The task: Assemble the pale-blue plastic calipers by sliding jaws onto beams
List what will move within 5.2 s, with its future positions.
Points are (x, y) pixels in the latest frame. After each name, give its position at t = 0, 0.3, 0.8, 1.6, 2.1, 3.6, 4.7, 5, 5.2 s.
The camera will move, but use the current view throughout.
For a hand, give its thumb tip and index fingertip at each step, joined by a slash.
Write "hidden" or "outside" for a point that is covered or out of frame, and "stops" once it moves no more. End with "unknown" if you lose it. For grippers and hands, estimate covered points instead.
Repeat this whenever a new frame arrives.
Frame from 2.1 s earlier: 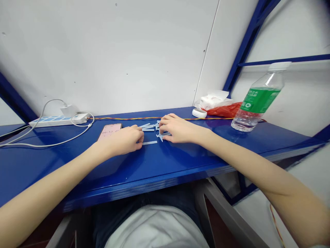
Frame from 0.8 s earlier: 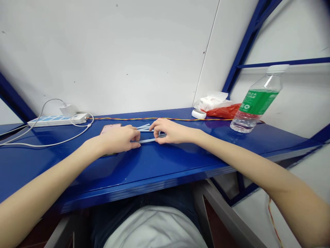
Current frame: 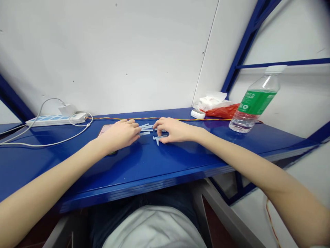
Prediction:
pale-blue caliper beam: (140, 134) (142, 134) (148, 131) (143, 125) (152, 130) (158, 142) stops
pale-blue caliper sliding jaw: (159, 138) (158, 133) (153, 134) (161, 126) (148, 131) (150, 142) stops
pale-blue caliper beam: (144, 130) (144, 130) (144, 130) (144, 130) (144, 130) (144, 130) (138, 131) stops
left hand: (139, 136)/(136, 136) (140, 135)/(136, 136) (145, 135)/(140, 138) (135, 133)/(130, 130) (142, 133)/(139, 133) (135, 133)/(134, 130) (133, 130)/(132, 133) (131, 130)/(131, 133) (130, 129)/(130, 131)
right hand: (161, 139)/(162, 139) (158, 134)/(158, 132) (154, 135)/(154, 133) (157, 127)/(158, 127) (152, 133)/(153, 131) (153, 141)/(159, 139) (161, 132)/(161, 133) stops

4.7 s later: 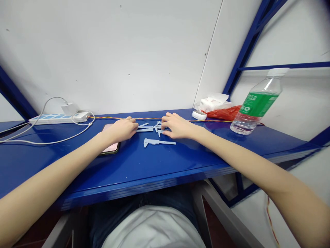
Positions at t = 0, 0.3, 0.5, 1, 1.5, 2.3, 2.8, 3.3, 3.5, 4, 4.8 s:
pale-blue caliper beam: (142, 130) (141, 130) (140, 130) (143, 128) (148, 130) (157, 126) (155, 130) (147, 123) (148, 123) (161, 133) (162, 138)
pale-blue caliper sliding jaw: (161, 131) (161, 131) (160, 130) (160, 128) (155, 130) (152, 125) (150, 130) (155, 124) (155, 124) (154, 133) (155, 137)
left hand: (135, 129)/(134, 132) (134, 130)/(134, 133) (133, 128)/(133, 131) (137, 128)/(135, 130) (144, 131)/(141, 131) (144, 134)/(141, 130) (143, 131)/(143, 131) (134, 125)/(134, 124) (138, 126)/(136, 128) (137, 132)/(136, 130) (131, 135)/(131, 133)
right hand: (163, 132)/(163, 133) (162, 133)/(165, 133) (161, 132)/(164, 132) (162, 130)/(163, 128) (156, 132)/(156, 129) (157, 127)/(159, 127) (154, 131)/(154, 129) (158, 127)/(159, 126) (158, 126)/(160, 126) (156, 137)/(162, 136) (164, 130)/(162, 127)

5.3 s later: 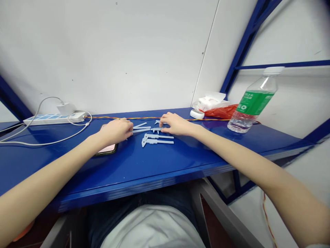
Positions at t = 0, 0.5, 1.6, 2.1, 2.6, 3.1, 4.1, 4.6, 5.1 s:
pale-blue caliper beam: (138, 130) (138, 130) (141, 127) (140, 127) (140, 125) (145, 129) (152, 128) (143, 126) (155, 125)
pale-blue caliper sliding jaw: (157, 130) (157, 130) (158, 127) (157, 126) (157, 123) (150, 129) (148, 128) (149, 125) (150, 125)
left hand: (130, 132)/(129, 133) (130, 132)/(129, 133) (132, 130)/(130, 131) (132, 128)/(130, 130) (133, 126)/(130, 128) (143, 130)/(138, 132) (139, 130)/(139, 131) (128, 127)/(133, 126) (138, 130)/(139, 131)
right hand: (162, 130)/(162, 130) (161, 131)/(163, 131) (163, 128)/(162, 125) (161, 127)/(161, 125) (162, 124)/(162, 123) (153, 129)/(153, 128) (152, 129)/(154, 126) (153, 125)/(155, 123) (155, 126)/(157, 125)

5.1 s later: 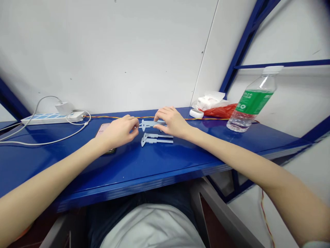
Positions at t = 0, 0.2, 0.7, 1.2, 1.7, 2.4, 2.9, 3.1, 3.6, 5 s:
pale-blue caliper beam: (154, 124) (156, 129) (157, 132) stops
pale-blue caliper sliding jaw: (148, 124) (149, 128) (150, 131) stops
pale-blue caliper sliding jaw: hidden hidden (160, 127) (161, 127) (159, 123) (158, 122) (158, 122) (158, 122) (159, 122) (148, 126)
left hand: (136, 129)/(137, 131) (133, 130)/(134, 128) (128, 129)/(129, 131) (128, 132)/(127, 133) (131, 129)/(131, 128) (131, 126)/(131, 127) (131, 126)/(130, 126) (131, 126)/(130, 126) (131, 124)/(130, 124) (138, 125)/(137, 126)
right hand: (154, 125)/(156, 124) (153, 131)/(156, 129) (162, 129)/(162, 128) (165, 128)/(165, 129) (162, 126)/(160, 124) (161, 124)/(160, 123) (161, 124)/(161, 122) (161, 124)/(161, 123) (162, 125)/(161, 123) (151, 127)/(153, 125)

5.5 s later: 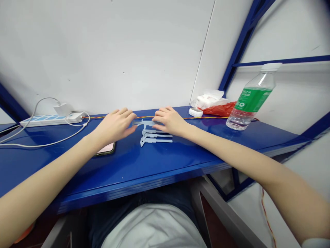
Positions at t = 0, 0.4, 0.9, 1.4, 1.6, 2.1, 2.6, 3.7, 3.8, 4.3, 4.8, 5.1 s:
pale-blue caliper beam: (147, 123) (153, 125) (148, 129) (146, 118) (153, 126) (158, 128) (162, 129) stops
pale-blue caliper sliding jaw: (149, 123) (149, 125) (145, 129) (153, 120) (148, 126) (151, 128) (155, 129) stops
left hand: (136, 124)/(134, 120) (143, 136)/(138, 132) (138, 132)/(138, 133) (124, 122)/(125, 123) (136, 130)/(135, 133) (128, 130)/(126, 131) (125, 130)/(124, 134) (126, 124)/(126, 124) stops
right hand: (152, 126)/(154, 124) (152, 127)/(155, 126) (149, 128)/(152, 129) (156, 122)/(159, 121) (151, 128)/(156, 127) (154, 128)/(158, 130) (167, 121)/(167, 124) (163, 119)/(163, 122) (163, 119)/(163, 122) (162, 118)/(162, 121) stops

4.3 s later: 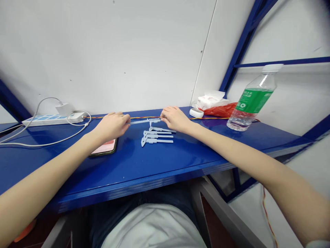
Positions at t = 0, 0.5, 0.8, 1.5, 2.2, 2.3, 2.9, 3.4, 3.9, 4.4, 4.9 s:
pale-blue caliper beam: (137, 123) (137, 123) (138, 123) (141, 124) (144, 127) (144, 127) (145, 126) (149, 128) (148, 131) (144, 127) (149, 131)
pale-blue caliper sliding jaw: (155, 121) (154, 121) (153, 122) (148, 124) (151, 127) (151, 127) (153, 126) (151, 128) (147, 131) (150, 127) (146, 131)
left hand: (127, 124)/(127, 124) (127, 123)/(127, 124) (129, 124)/(129, 125) (136, 126)/(134, 126) (140, 127)/(137, 127) (141, 127)/(138, 128) (140, 128)/(135, 129) (146, 133)/(140, 135) (143, 132)/(140, 134) (132, 127)/(133, 128) (141, 132)/(136, 135)
right hand: (162, 118)/(162, 121) (162, 118)/(162, 121) (161, 119)/(160, 122) (153, 128)/(152, 123) (149, 131)/(152, 126) (149, 131)/(152, 126) (152, 128)/(155, 125) (149, 130)/(154, 126) (148, 134)/(151, 129) (150, 130)/(154, 126) (147, 135)/(152, 130)

